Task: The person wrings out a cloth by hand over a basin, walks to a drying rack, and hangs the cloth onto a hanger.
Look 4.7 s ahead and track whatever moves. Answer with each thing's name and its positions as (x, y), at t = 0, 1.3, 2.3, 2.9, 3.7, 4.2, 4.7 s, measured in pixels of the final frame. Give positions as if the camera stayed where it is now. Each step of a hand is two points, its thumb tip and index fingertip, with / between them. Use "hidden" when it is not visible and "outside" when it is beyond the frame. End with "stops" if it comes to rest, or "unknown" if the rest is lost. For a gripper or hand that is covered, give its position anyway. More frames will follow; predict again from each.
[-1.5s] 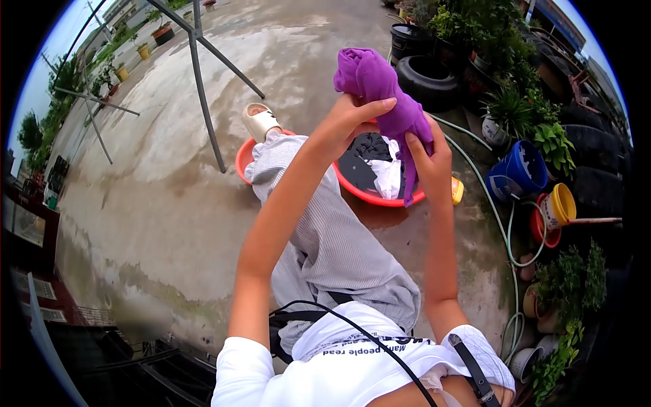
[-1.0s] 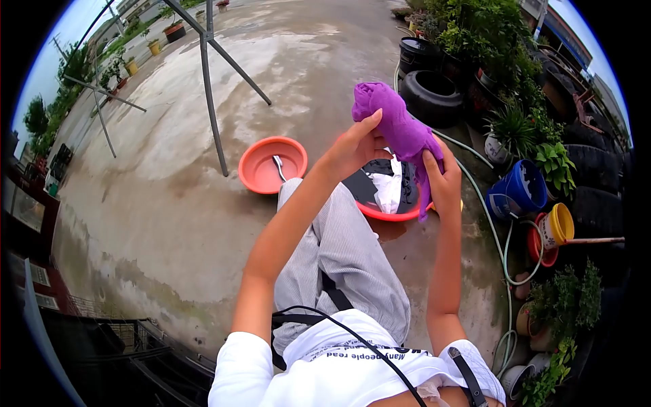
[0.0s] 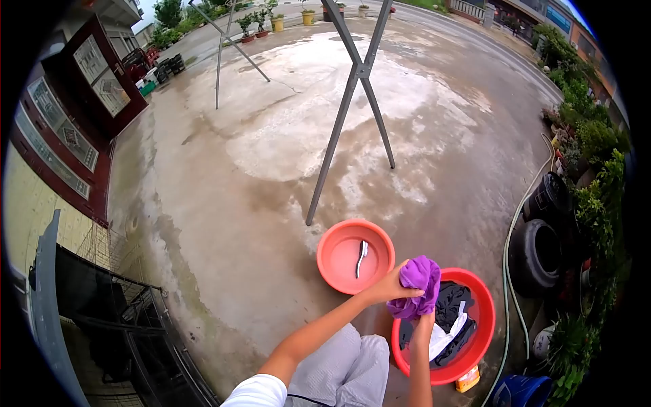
purple cloth: (417, 287) (173, 226) (211, 13) (216, 3) outside outside outside
left hand: (423, 295)/(422, 264) (147, 186)/(153, 178) (204, 10)/(208, 9) outside outside outside outside/(241, 1)
right hand: (424, 304)/(424, 294) (185, 267)/(220, 207) (222, 14)/(223, 11) outside outside outside outside

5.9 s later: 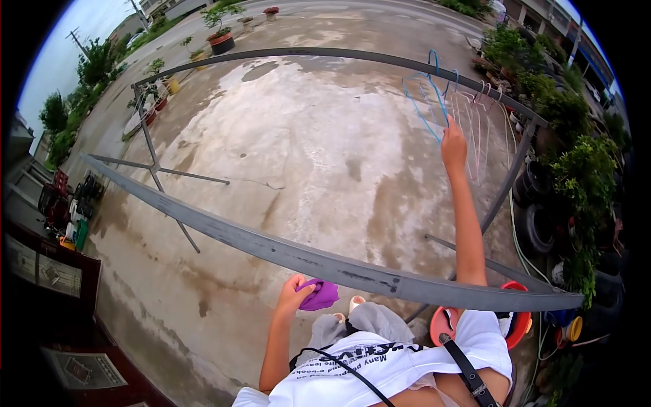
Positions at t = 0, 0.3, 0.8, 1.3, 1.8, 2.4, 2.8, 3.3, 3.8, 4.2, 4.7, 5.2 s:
purple cloth: (318, 295) (319, 296) (291, 288) (270, 299) (299, 315) (263, 295) (306, 291) (331, 290) (318, 299) (312, 283) (323, 288) (316, 283)
bright blue wire hanger: (429, 105) (415, 109) (338, 227) (329, 267) (310, 272) (356, 265) (279, 283) (283, 298) (301, 276) (328, 271) (314, 268) (304, 271)
left hand: (313, 285)/(300, 288) (318, 282)/(309, 283) (263, 264)/(269, 257) (270, 280)/(280, 289) (308, 282)/(308, 289) (262, 278)/(268, 260) (291, 280)/(300, 264) (335, 259)/(353, 242) (343, 271)/(339, 267) (318, 283)/(314, 275) (327, 274)/(324, 275) (324, 286)/(315, 280)
right hand: (447, 130)/(449, 117) (433, 115)/(430, 106) (401, 219)/(388, 211) (402, 236)/(394, 227) (298, 263)/(298, 250) (362, 265)/(362, 258) (316, 316)/(308, 306) (305, 348)/(294, 336) (323, 289)/(314, 279) (334, 266)/(324, 256) (325, 264)/(315, 256) (313, 269)/(305, 262)

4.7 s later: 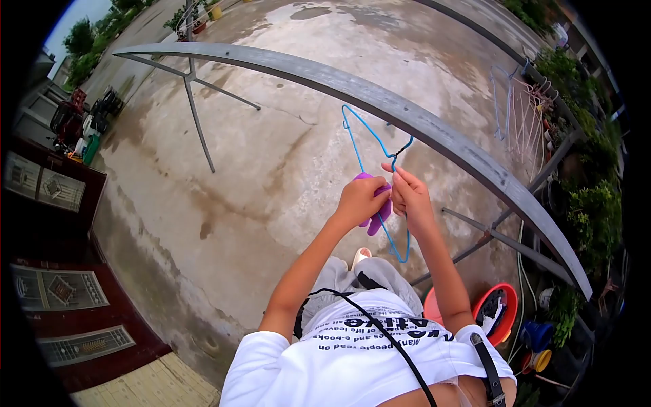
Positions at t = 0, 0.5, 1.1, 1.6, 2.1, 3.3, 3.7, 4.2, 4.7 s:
purple cloth: (377, 207) (371, 201) (359, 204) (358, 186) (369, 200) (357, 183) (350, 187) (364, 199) (370, 195)
bright blue wire hanger: (379, 180) (372, 178) (377, 177) (384, 176) (393, 144) (372, 173) (364, 168) (353, 162) (371, 158)
left hand: (387, 192)/(381, 194) (378, 205)/(372, 196) (359, 185)/(356, 185) (351, 166)/(358, 156) (342, 260)/(348, 256) (361, 164)/(368, 162) (360, 150)/(368, 148) (394, 229)/(392, 222) (393, 236)/(398, 221)
right hand: (399, 174)/(387, 166) (390, 173)/(379, 167) (399, 159)/(391, 151) (403, 156)/(397, 151) (422, 130)/(424, 148) (381, 157)/(371, 152) (370, 150)/(358, 143) (357, 144)/(345, 140) (372, 143)/(359, 135)

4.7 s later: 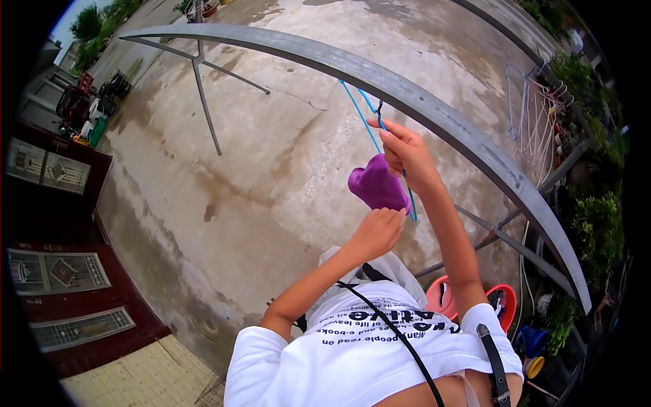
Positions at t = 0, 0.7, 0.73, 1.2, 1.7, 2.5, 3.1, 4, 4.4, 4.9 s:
purple cloth: (378, 186) (378, 211) (373, 213) (325, 163) (311, 152) (326, 174) (364, 177) (376, 195) (363, 197) (358, 198)
bright blue wire hanger: (381, 148) (383, 156) (380, 159) (367, 168) (354, 177) (344, 161) (361, 154) (375, 152) (379, 166) (373, 170)
left hand: (399, 229)/(405, 214) (388, 196)/(379, 200) (384, 191)/(374, 195) (312, 120)/(303, 124) (316, 116)/(311, 122) (366, 171)/(363, 171) (401, 223)/(396, 223) (342, 171)/(338, 177) (325, 156)/(329, 161) (322, 156)/(310, 157)

